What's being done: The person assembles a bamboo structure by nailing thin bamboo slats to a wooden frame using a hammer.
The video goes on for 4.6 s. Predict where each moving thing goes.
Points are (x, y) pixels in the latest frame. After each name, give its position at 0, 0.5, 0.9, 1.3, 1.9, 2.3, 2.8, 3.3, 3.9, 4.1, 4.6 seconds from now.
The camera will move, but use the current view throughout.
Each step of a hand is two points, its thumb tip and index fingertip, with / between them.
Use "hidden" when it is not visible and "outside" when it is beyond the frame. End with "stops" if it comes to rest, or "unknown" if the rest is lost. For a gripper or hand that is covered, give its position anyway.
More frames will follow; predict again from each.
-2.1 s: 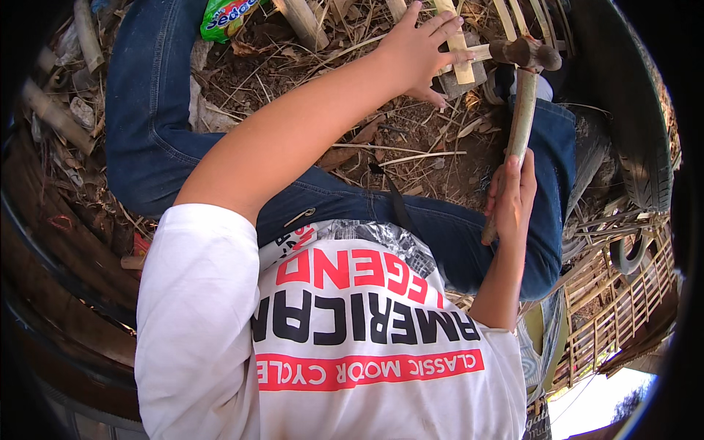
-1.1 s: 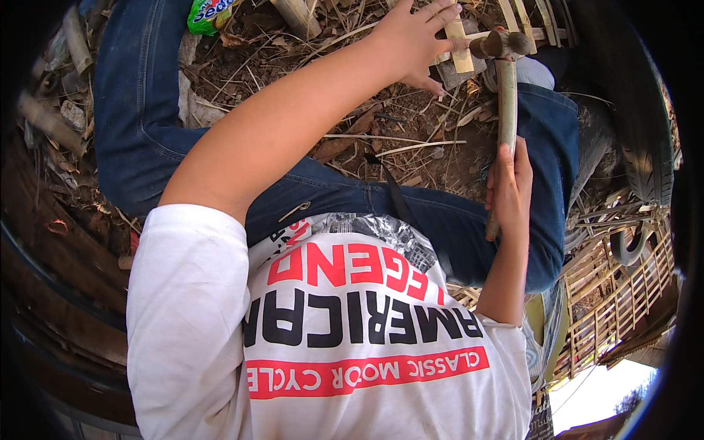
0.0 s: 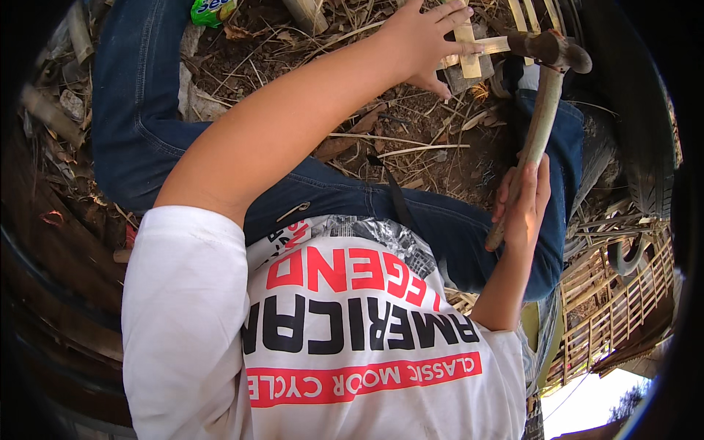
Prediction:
wooden-handled hammer: (540, 126) (536, 126) (535, 133) (501, 141) (488, 48) (480, 43) (486, 42) (490, 49) (519, 86) (514, 98) (519, 122)
bamboo slat frame: (495, 18) (495, 21) (494, 15) outside outside outside outside outside outside outside outside
left hand: (449, 97)/(478, 45) (448, 97)/(478, 46) (435, 92)/(471, 42) (435, 90)/(475, 25) (382, 88)/(449, 17) (377, 72)/(439, 3) (396, 71)/(453, 11) (426, 87)/(465, 9) (471, 37)/(472, 19) (464, 28)/(465, 13) (472, 32)/(460, 7)
right hand: (531, 153)/(512, 154) (529, 153)/(511, 151) (530, 157)/(509, 160) (464, 159)/(475, 154) (444, 69)/(470, 72) (444, 69)/(464, 71) (455, 73)/(478, 71) (455, 72)/(474, 73) (499, 89)/(493, 93) (497, 112)/(491, 113) (510, 152)/(507, 153)

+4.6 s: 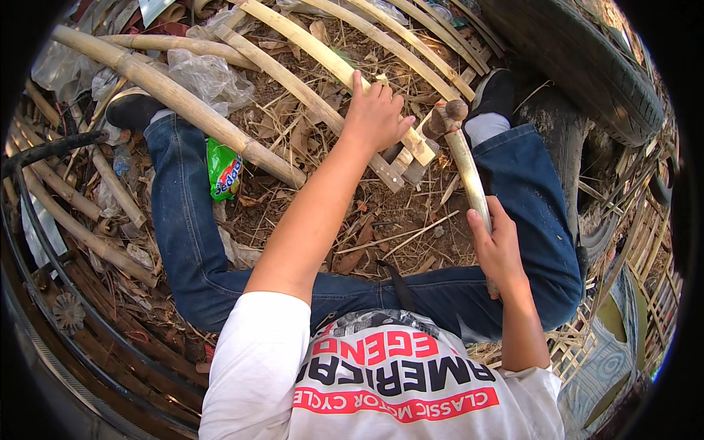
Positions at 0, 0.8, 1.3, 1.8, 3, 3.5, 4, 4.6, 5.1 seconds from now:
wooden-handled hammer: (470, 179) (480, 179) (474, 177) (480, 186) (470, 185) (488, 171) (497, 180) (484, 179) (471, 192)
bamboo slat frame: (368, 49) (380, 73) (388, 79) (393, 88) (415, 104) (421, 109) stops
left hand: (410, 118)/(392, 101) (413, 117)/(391, 101) (412, 115)/(394, 98) (415, 119)/(396, 100) (412, 119)/(394, 104) (417, 121)/(397, 106) (415, 116)/(397, 100) (412, 114)/(393, 95) (409, 109)/(391, 85)
right hand: (470, 211)/(474, 210) (481, 207)/(482, 212) (475, 212)/(476, 215) (481, 211)/(482, 215) (476, 209)/(476, 213) (486, 205)/(481, 209) (497, 212)/(492, 217) (484, 209)/(480, 214) (473, 218)/(473, 219)

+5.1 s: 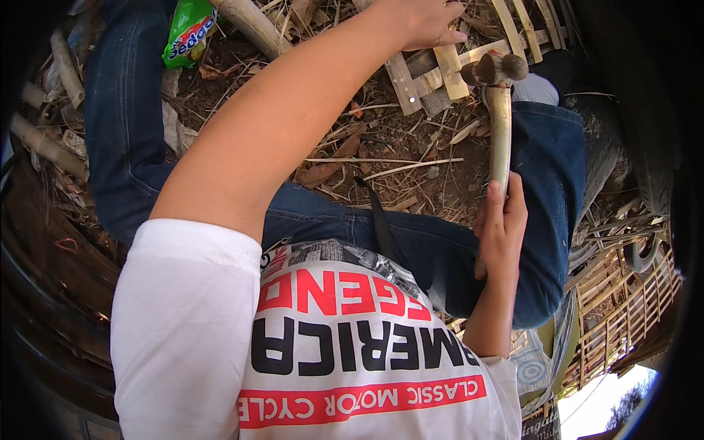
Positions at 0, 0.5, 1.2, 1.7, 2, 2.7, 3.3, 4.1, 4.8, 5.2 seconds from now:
wooden-handled hammer: (500, 148) (491, 141) (500, 142) (511, 148) (508, 148) (528, 162) (552, 178) (551, 178) (534, 177) (470, 150)
bamboo slat frame: (473, 33) (467, 30) (475, 34) (473, 30) (466, 12) outside hidden hidden outside outside
left hand: (463, 27)/outside (459, 38)/(448, 7) (461, 42)/(453, 12) (462, 38)/(456, 6) (461, 40)/(456, 8) (401, 63)/(398, 60) unknown
right hand: (494, 179)/(489, 179) (482, 172)/(481, 174) (485, 178)/(482, 175) (496, 187)/(493, 183) (494, 183)/(493, 180) (498, 172)/(492, 179) (511, 182)/(507, 187) (507, 184)/(507, 189) (493, 179)/(494, 177) (448, 195)/(468, 174)

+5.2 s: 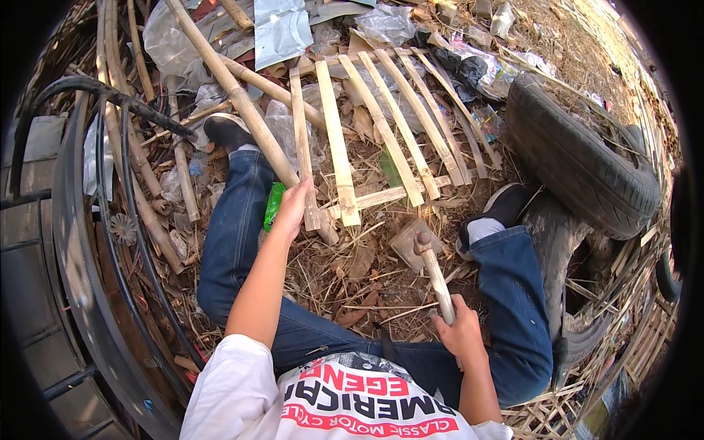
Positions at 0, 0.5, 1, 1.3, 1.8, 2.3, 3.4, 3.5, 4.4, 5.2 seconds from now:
wooden-handled hammer: (437, 280) (402, 309) stops
bamboo slat frame: (385, 132) (384, 124) (384, 114) (394, 123) (402, 132) (395, 137) (379, 116) (382, 115) (386, 122) (396, 160)
left hand: (308, 178)/(317, 190) (299, 171)/(308, 180) (278, 150)/(285, 163) (294, 177)/(303, 186) (334, 200)/(342, 203) (289, 185)/(300, 193) (291, 157)/(302, 166) (293, 158)/(304, 167) (314, 162)/(324, 171) (343, 225)/(352, 233)
right hand: (436, 317)/(449, 301) (405, 293)/(415, 278) (445, 168)/(441, 165) (465, 167)/(466, 160) (483, 171)/(482, 166) (484, 193)/(478, 201) (384, 158)/(395, 155) (384, 159)/(392, 155) (389, 168)/(392, 155) (411, 215)/(413, 197)

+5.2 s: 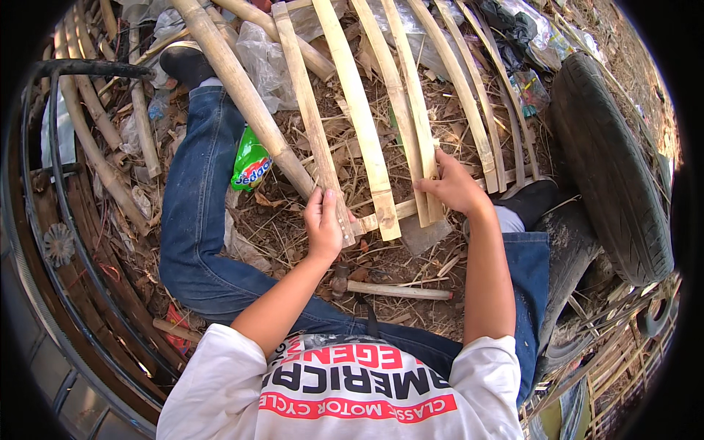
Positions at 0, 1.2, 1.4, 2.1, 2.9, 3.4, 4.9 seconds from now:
bamboo slat frame: (409, 110) (421, 103) (423, 100) (427, 113) (423, 106) (418, 109) (427, 109)
gray square block: (424, 231) (424, 231) (424, 231) (424, 231) (424, 231) (424, 231) (439, 211)
left hand: (329, 188)/(340, 198) (363, 184)/(370, 192) (363, 184)/(370, 192) (407, 199)/(401, 173) (370, 191)/(334, 162) (383, 215)/(379, 209) (362, 207)/(361, 199)
right hand: (418, 184)/(422, 158) (440, 176)/(439, 154) (439, 175)/(438, 154) (466, 162)/(477, 137) (437, 178)/(453, 160) (459, 187)/(471, 186) (420, 227)/(466, 200)

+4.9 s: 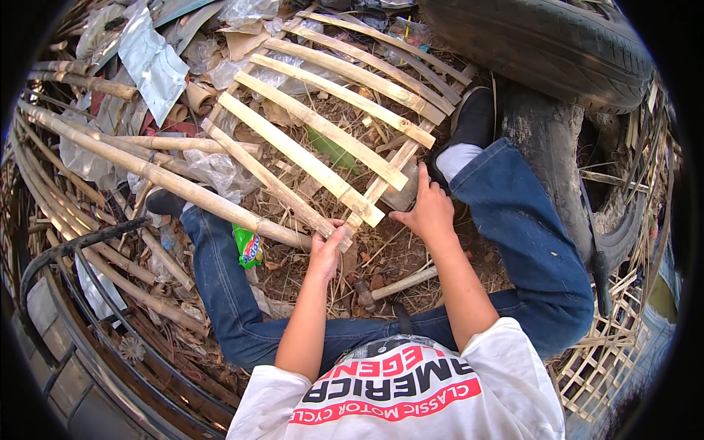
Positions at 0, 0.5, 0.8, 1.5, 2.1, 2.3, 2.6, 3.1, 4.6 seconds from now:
left hand: (343, 229)/(342, 223) (345, 226)/(345, 221) (341, 227)/(341, 222) (351, 225)/(350, 221) (348, 226)/(349, 222) (348, 226)/(347, 222) (346, 227)/(346, 223) (346, 230)/(346, 225) (353, 223)/(357, 218)
right hand: (402, 215)/(426, 166) (395, 175)/(406, 174) (393, 173)/(398, 175) (394, 169)/(406, 171) (394, 170)/(410, 168) (398, 171)/(417, 164) (433, 118)/(446, 113) (444, 88)/(454, 64) (409, 172)/(421, 164)

